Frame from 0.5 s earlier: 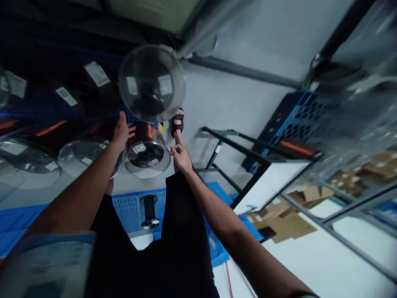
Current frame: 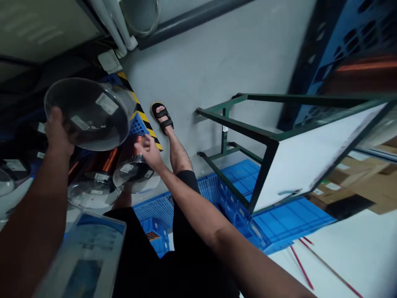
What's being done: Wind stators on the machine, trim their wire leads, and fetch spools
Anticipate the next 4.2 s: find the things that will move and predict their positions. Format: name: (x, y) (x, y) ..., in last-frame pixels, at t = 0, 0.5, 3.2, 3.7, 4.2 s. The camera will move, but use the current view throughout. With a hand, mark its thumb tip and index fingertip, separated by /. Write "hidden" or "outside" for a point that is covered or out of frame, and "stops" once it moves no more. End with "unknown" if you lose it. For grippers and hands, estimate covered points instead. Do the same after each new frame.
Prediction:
copper wire spool with black flanges: (47, 142) (47, 142) (77, 132) stops
clear plastic spool cover with labels: (109, 104) (109, 107) (121, 101) stops

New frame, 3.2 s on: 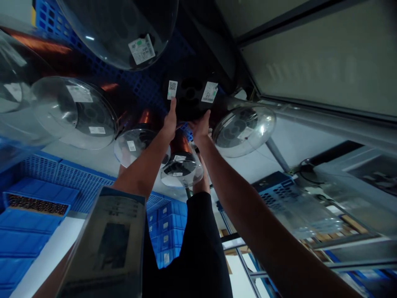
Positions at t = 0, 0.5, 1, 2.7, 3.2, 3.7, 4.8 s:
right hand: (208, 110)/(189, 110) (186, 117)/(188, 119) (186, 118)/(192, 116) (172, 118)/(173, 119) (167, 113)/(167, 114) (169, 121)/(172, 119) (150, 197)/(158, 193)

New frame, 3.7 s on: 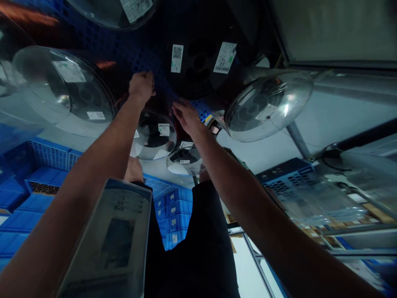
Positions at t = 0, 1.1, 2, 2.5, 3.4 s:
left hand: (152, 71)/(153, 83) (145, 186)/(149, 188) unknown
right hand: (174, 102)/(177, 100) (154, 185)/(163, 181) (167, 169)/(175, 170) (168, 175)/(178, 174) unknown

